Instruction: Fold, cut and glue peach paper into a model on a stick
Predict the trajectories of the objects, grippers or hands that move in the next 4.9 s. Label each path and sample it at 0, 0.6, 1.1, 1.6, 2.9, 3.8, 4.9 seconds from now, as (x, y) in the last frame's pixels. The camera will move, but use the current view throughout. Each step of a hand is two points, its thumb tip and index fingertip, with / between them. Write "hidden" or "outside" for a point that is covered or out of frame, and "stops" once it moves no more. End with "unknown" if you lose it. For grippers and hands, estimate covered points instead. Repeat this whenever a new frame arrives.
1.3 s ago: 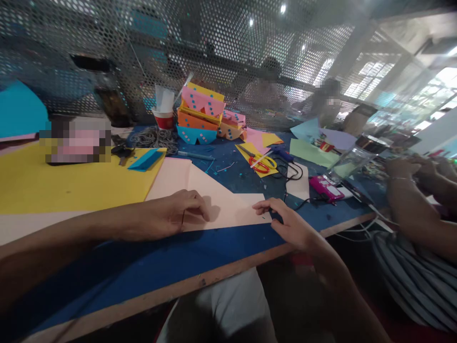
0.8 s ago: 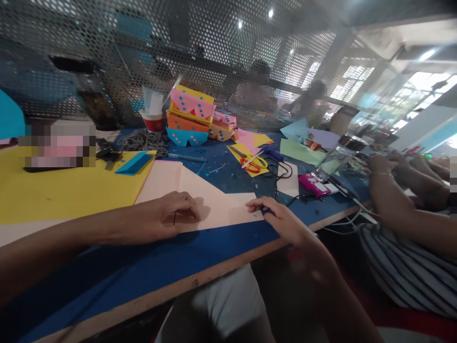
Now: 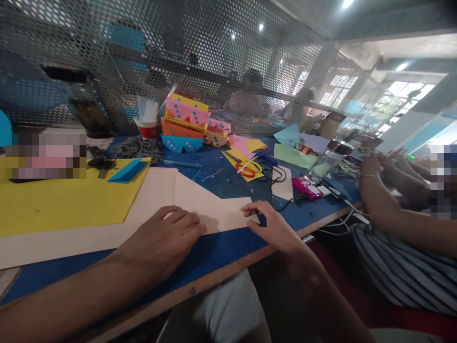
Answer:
peach paper folded into a triangle: (201, 204) (198, 202) (198, 202) (200, 204) (201, 209) (207, 207) (221, 226)
left hand: (193, 233)/(204, 234) (213, 253)/(218, 236) (214, 254)/(219, 234) (211, 254)/(217, 237) (168, 255)/(175, 241) (156, 216)/(165, 205) (217, 193)/(218, 192)
right hand: (251, 221)/(242, 211) (225, 225)/(220, 225) (233, 226)/(224, 223) (251, 226)/(238, 219) (265, 222)/(247, 216) (241, 198)/(234, 199) (270, 225)/(260, 229)

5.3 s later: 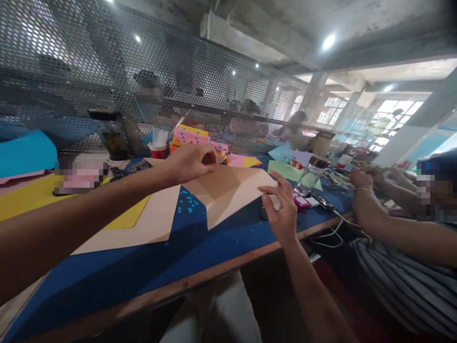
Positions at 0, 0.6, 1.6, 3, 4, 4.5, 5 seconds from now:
peach paper folded into a triangle: (225, 189) (187, 184) (187, 261) (194, 257) (188, 243) stops
left hand: (214, 168)/(213, 166) (188, 158)/(188, 151) (199, 232)/(210, 220) (205, 232)/(207, 212) (200, 194)/(201, 195) stops
right hand: (267, 194)/(258, 190) (234, 169)/(247, 155) (222, 202)/(226, 189) (223, 198)/(219, 195) (216, 186)/(216, 184) (215, 188)/(214, 188) (203, 195)/(202, 198)

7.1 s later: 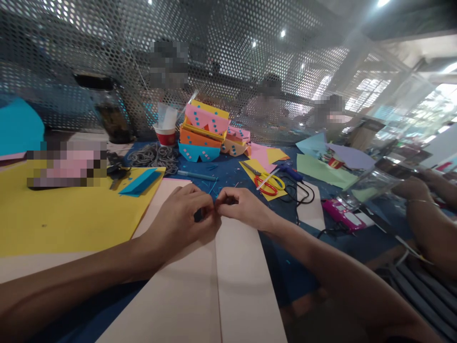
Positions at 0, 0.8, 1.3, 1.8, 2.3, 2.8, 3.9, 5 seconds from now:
peach paper folded into a triangle: (191, 286) (192, 286) (190, 287) (189, 285) (193, 295) (194, 295) (193, 302) (194, 300)
left hand: (212, 211)/(208, 220) (212, 211)/(209, 218) (211, 214)/(205, 223) (211, 205)/(209, 214) (218, 227)/(225, 227) (219, 232)/(227, 223) (219, 241)/(228, 226) (218, 241)/(227, 226)
right hand: (220, 210)/(217, 210) (218, 211)/(217, 211) (219, 213)/(218, 213) (220, 203)/(224, 200) (239, 207)/(240, 206) (246, 208)/(243, 205) (253, 225)/(246, 223) (255, 230)/(246, 229)

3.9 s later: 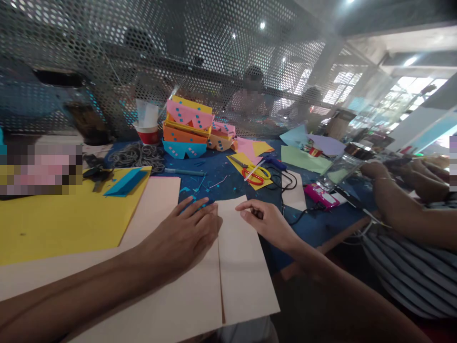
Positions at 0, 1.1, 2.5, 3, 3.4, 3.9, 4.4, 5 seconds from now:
peach paper folded into a triangle: (191, 286) (192, 285) (197, 279) (199, 281) (200, 283) (202, 284) (205, 282) (206, 257)
left hand: (212, 230)/(219, 216) (211, 230)/(218, 216) (210, 238)/(220, 234) (210, 244)/(220, 234) (212, 247)/(222, 232) (217, 256)/(222, 234) (213, 254)/(221, 240) (215, 266)/(224, 244)
right hand: (242, 212)/(236, 212) (245, 217)/(237, 217) (249, 218)/(246, 217) (249, 224)/(244, 223) (249, 226)/(246, 224) (254, 235)/(247, 234) (255, 238)/(248, 237) (255, 242)/(252, 239)

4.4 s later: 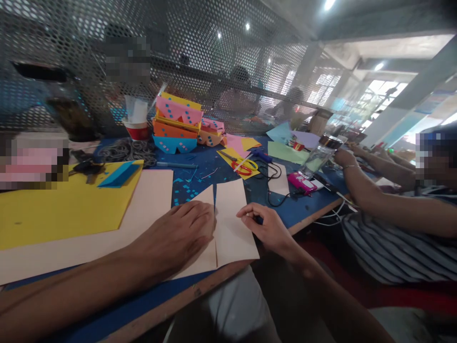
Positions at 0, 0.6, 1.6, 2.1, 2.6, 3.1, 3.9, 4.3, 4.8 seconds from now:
peach paper folded into a triangle: (200, 257) (201, 236) (199, 225) (200, 219) (200, 219) (200, 220) (199, 220) (197, 223) (194, 227)
left hand: (206, 233)/(213, 222) (209, 244)/(216, 226) (203, 255)/(217, 248) (198, 258)/(216, 247) unknown
right hand: (244, 218)/(238, 218) (243, 220)/(241, 219) (245, 226)/(241, 226) (248, 230)/(241, 231) (247, 238)/(240, 234) (249, 239)/(241, 233) (253, 246)/(245, 248) (250, 249)/(242, 248) (251, 250)/(244, 250)

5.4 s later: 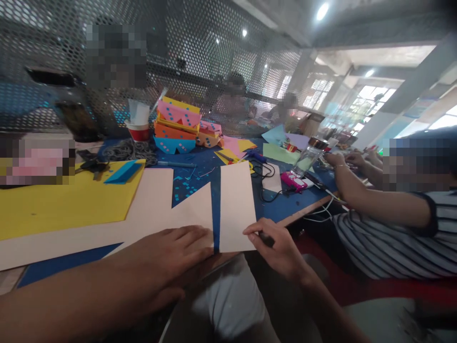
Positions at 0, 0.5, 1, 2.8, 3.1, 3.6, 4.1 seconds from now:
peach paper folded into a triangle: (188, 216) (181, 220) (177, 223) hidden (168, 191) (179, 197) (166, 175)
rectangular peach paper strip: (237, 208) (254, 139) hidden (237, 142) stops
left hand: (178, 283)/(218, 250) (176, 283)/(213, 251) (197, 263)/(212, 252) unknown
right hand: (251, 233)/(245, 235) (249, 145)/(248, 144) unknown

